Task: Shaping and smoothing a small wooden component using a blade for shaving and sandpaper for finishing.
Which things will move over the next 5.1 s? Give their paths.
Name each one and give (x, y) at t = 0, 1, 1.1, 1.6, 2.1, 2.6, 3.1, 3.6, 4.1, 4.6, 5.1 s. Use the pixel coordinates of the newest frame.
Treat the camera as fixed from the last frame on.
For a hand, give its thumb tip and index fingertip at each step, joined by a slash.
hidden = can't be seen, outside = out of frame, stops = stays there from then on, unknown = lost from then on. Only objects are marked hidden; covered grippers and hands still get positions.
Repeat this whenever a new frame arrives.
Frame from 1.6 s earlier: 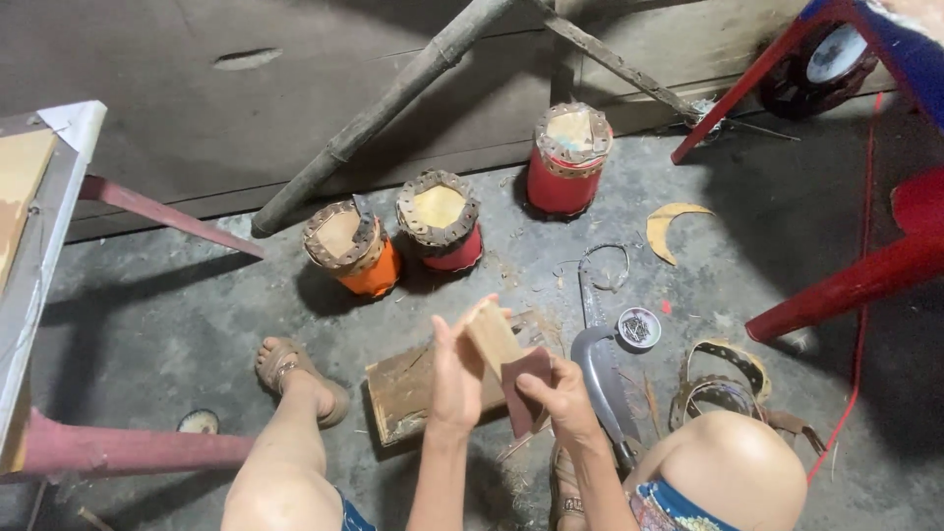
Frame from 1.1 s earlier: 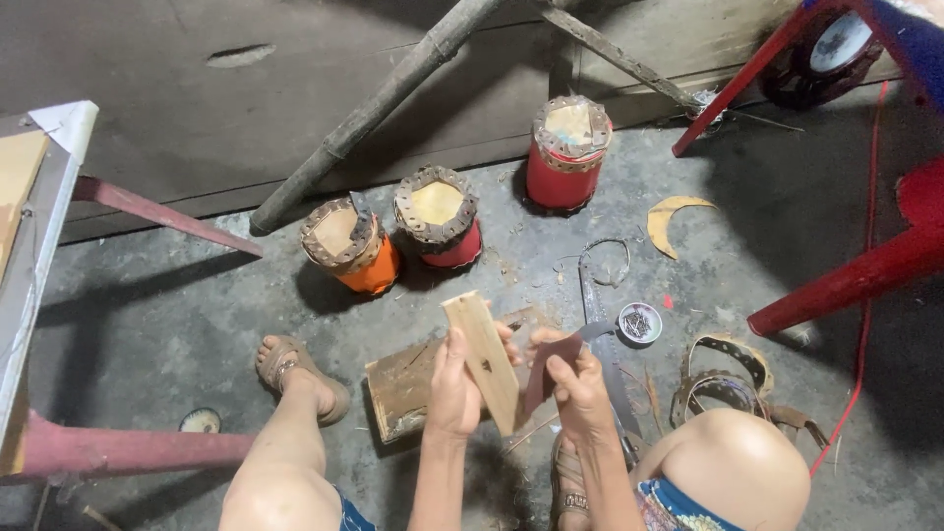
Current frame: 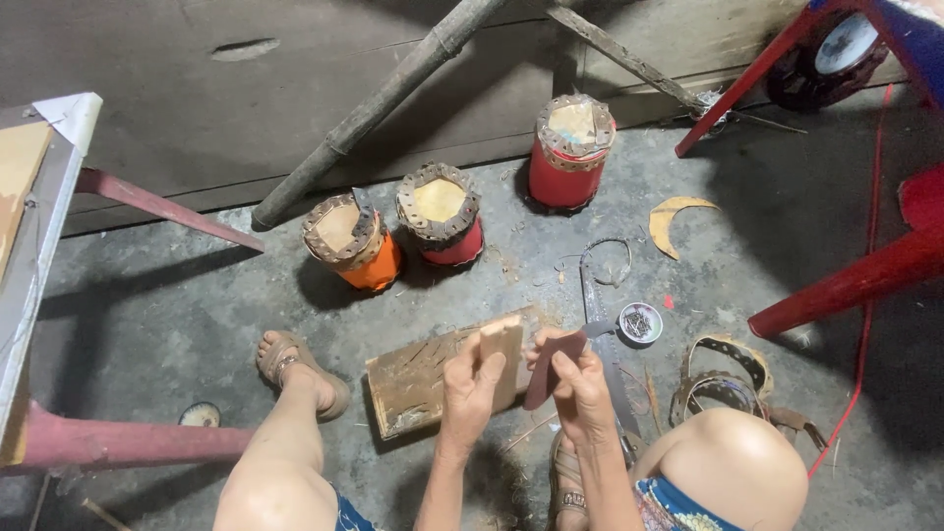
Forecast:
small flat light wooden slat: (501, 358) (509, 370) (507, 373) (492, 377) (492, 370) (501, 375) (520, 380) (515, 384) (464, 372) (454, 370) (462, 375)
reddish-brown sandpaper piece: (552, 364) (537, 365) (534, 367) (520, 374) (521, 371) (530, 368) (541, 349) (542, 346) (536, 357) (529, 365) (537, 352)
left hand: (504, 357)/(509, 329) (518, 371)/(519, 351) (519, 363)/(517, 347) (522, 364)/(512, 345) (518, 356)/(517, 343) (514, 354)/(522, 350) (534, 372)/(532, 365) (536, 374)/(534, 369) (491, 373)/(503, 351) (481, 376)/(494, 341) (487, 383)/(505, 354)
right hand: (554, 359)/(549, 334) (533, 350)/(527, 329) (528, 346)/(525, 330) (519, 357)/(510, 338) (516, 354)/(511, 338) (529, 351)/(521, 329) (538, 336)/(531, 321) (542, 328)/(533, 319) (525, 323)/(529, 334) (513, 344)/(523, 340) (523, 326)/(533, 337)

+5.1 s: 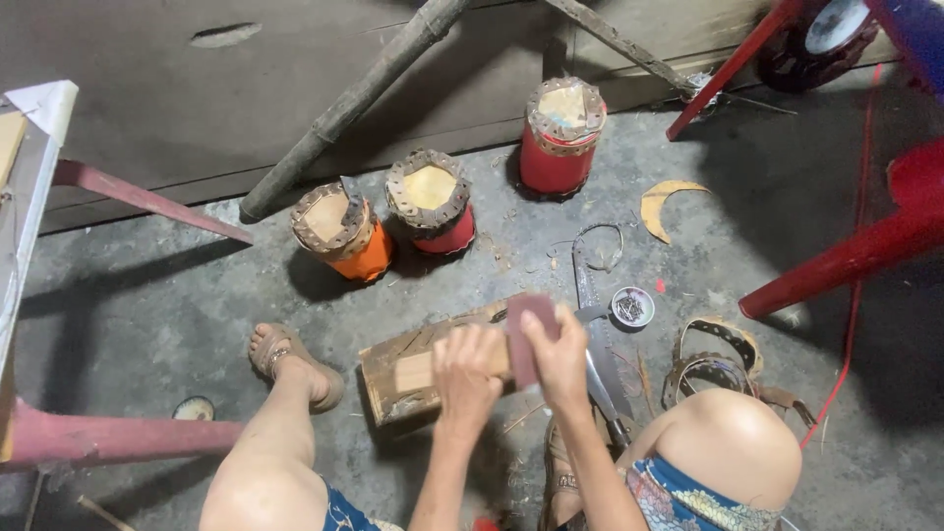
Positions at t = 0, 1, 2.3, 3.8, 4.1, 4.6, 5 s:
reddish-brown sandpaper piece: (529, 338) (515, 345) (517, 345) (513, 347) (510, 350) (527, 335) (525, 344)
left hand: (482, 370)/(499, 341) (468, 368)/(483, 339) (470, 359)/(480, 342) (463, 364)/(478, 338) (461, 359)/(479, 334) (473, 376)/(495, 347) (478, 371)/(492, 347)
right hand: (515, 312)/(526, 322) (512, 329)/(514, 320) (518, 331)/(520, 322) (510, 334)/(512, 325) (513, 335)/(513, 323) (524, 320)/(527, 322) (521, 328)/(522, 312)

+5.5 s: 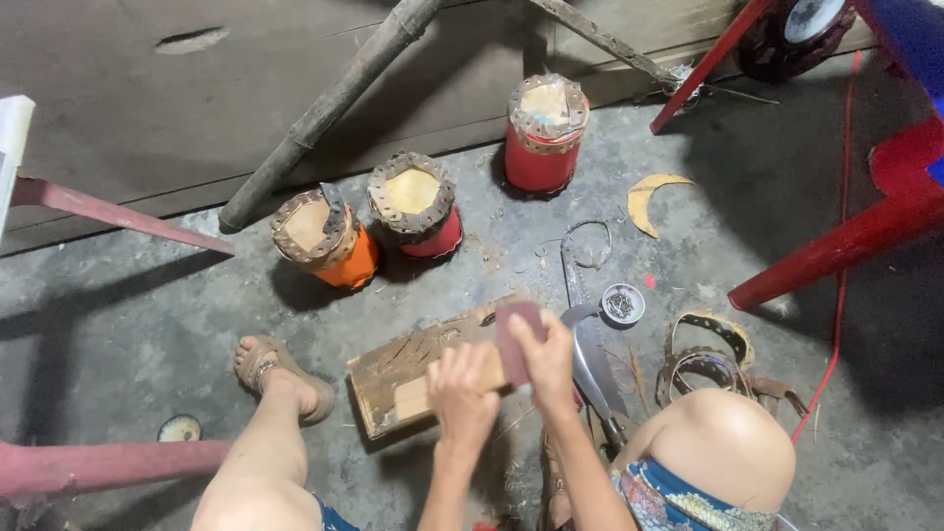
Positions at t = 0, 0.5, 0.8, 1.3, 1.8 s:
reddish-brown sandpaper piece: (518, 341) (509, 358) (505, 361) (522, 339) (524, 337)
right hand: (512, 324)/(516, 315) (505, 342)/(504, 336) (497, 343)/(499, 331) (515, 324)/(517, 319) (518, 320)/(518, 316)

